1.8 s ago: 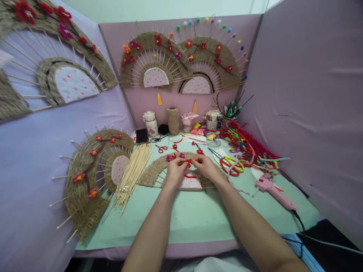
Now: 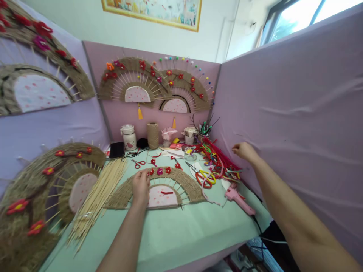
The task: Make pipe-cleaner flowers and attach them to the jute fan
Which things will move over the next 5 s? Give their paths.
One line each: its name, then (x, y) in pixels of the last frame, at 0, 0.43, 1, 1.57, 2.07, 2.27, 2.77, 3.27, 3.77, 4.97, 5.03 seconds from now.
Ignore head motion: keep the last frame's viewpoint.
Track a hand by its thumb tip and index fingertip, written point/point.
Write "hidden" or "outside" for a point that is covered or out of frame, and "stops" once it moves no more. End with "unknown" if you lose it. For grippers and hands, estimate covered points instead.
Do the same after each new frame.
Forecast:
magenta pipe cleaner: hidden hidden hidden (215, 145) (220, 145) (220, 147) (221, 143) (225, 159) (151, 138) (190, 201) (206, 196)
left hand: (148, 168)/(147, 173) (151, 169)/(150, 172) (152, 168)/(151, 172) (154, 168)/(153, 171) (160, 168)/(158, 171) (186, 168)/(184, 169) (234, 161)/(232, 166) (229, 180)/(229, 188) (159, 170)/(163, 172) (157, 188)/(170, 196) (160, 178)/(167, 181)
right hand: (233, 150)/(232, 150) (225, 153)/(226, 154) (224, 151)/(227, 151) (230, 147)/(230, 146) (227, 152)/(229, 154) (224, 152)/(225, 153) (223, 151)/(225, 153) (212, 137)/(213, 140) (195, 136)/(188, 141) (178, 165)/(173, 163) (174, 167)/(170, 166)

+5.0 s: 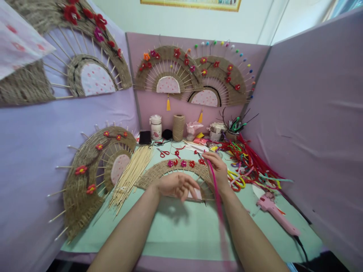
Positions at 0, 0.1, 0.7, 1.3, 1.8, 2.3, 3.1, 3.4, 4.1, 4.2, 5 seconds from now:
magenta pipe cleaner: (218, 198) (238, 198) (209, 141) (223, 146) (183, 161) (189, 163) (181, 190) (177, 202) (178, 202) (177, 202) (175, 201)
left hand: (187, 178)/(196, 188) (189, 168)/(193, 173) (194, 171)/(191, 167) (181, 163)/(183, 162) (181, 163)/(181, 164) (189, 168)/(192, 168) (204, 171)/(201, 176) (190, 165)/(193, 170) (189, 167)/(192, 169) (188, 165)/(191, 166) (188, 169)/(187, 167)
right hand: (206, 159)/(201, 156) (202, 161)/(198, 158) (194, 164)/(192, 165) (191, 168)/(186, 161) (185, 172)/(181, 162) (193, 162)/(188, 164) (198, 158)/(194, 162) (195, 163)/(193, 166) (195, 164)/(194, 165) (194, 164)/(193, 167) (193, 168)/(188, 168)

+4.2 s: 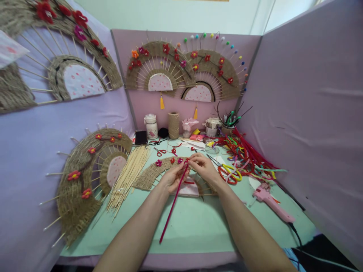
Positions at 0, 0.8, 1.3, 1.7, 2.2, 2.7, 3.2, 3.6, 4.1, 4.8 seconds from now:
magenta pipe cleaner: (175, 199) (172, 199) (173, 199) (174, 199) (172, 200) (179, 203) (181, 208) (182, 209) (195, 208) (206, 211)
left hand: (184, 163)/(187, 164) (184, 166)/(183, 164) (187, 167)/(185, 169) (188, 168)/(189, 169) (189, 169)/(189, 172) (187, 167)/(187, 170) (190, 169)/(189, 174) (189, 168)/(188, 172) (189, 169)/(191, 175) (189, 167)/(189, 169)

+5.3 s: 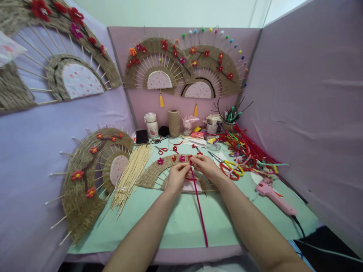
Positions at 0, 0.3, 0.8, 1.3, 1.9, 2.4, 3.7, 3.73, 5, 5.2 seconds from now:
magenta pipe cleaner: (198, 200) (203, 196) (202, 198) (200, 198) (188, 202) (191, 203) (203, 190) (203, 190) (194, 188) (194, 190)
left hand: (192, 165)/(192, 165) (190, 164)/(189, 163) (191, 166)/(189, 165) (191, 164)/(190, 164) (192, 167)/(191, 168) (192, 168)/(189, 165) (186, 162)/(184, 163) (186, 162)/(184, 163) (184, 161)/(184, 159) (186, 161)/(186, 160)
right hand: (190, 159)/(191, 163) (190, 160)/(190, 165) (189, 161)/(190, 164) (190, 162)/(189, 161) (191, 165)/(193, 164) (189, 162)/(191, 167) (188, 166)/(189, 168) (188, 166)/(189, 168) (188, 161)/(188, 161) (189, 158)/(188, 160)

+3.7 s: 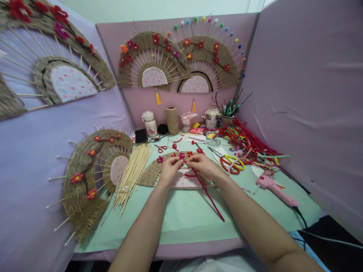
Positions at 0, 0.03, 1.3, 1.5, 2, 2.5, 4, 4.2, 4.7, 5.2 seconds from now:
magenta pipe cleaner: (203, 186) (203, 186) (193, 184) (194, 187) (186, 183) (181, 182) (177, 180) (178, 179) (186, 160) (185, 160)
right hand: (186, 163)/(187, 165) (186, 163)/(188, 165) (186, 158)/(186, 158) (187, 156)/(187, 157) (188, 155)/(188, 157) (188, 154)/(189, 159) (190, 152)/(188, 153) (188, 155)/(185, 154) (190, 158)/(189, 161) (190, 159)/(190, 162)

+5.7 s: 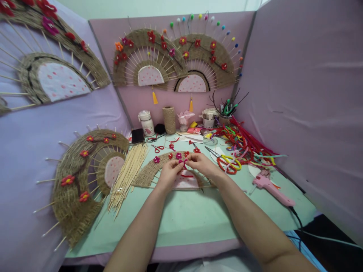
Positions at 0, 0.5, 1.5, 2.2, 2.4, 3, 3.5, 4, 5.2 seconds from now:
magenta pipe cleaner: (182, 162) (176, 185) (175, 184) (183, 165) (184, 167) (176, 178) (184, 178) (186, 180) (187, 174)
left hand: (186, 162)/(184, 167) (184, 165)/(183, 167) (185, 163)/(185, 166) (185, 167)/(187, 171) (186, 170)/(186, 175) (183, 164)/(181, 162) (177, 158)/(174, 158) (177, 157)/(176, 157) (179, 159)/(179, 158)
right hand: (185, 162)/(186, 164) (185, 162)/(185, 163) (185, 160)/(184, 163) (187, 164)/(187, 166) (189, 167)/(189, 169) (185, 160)/(186, 164) (177, 165)/(180, 169) (179, 164)/(182, 167) (182, 158)/(184, 159)

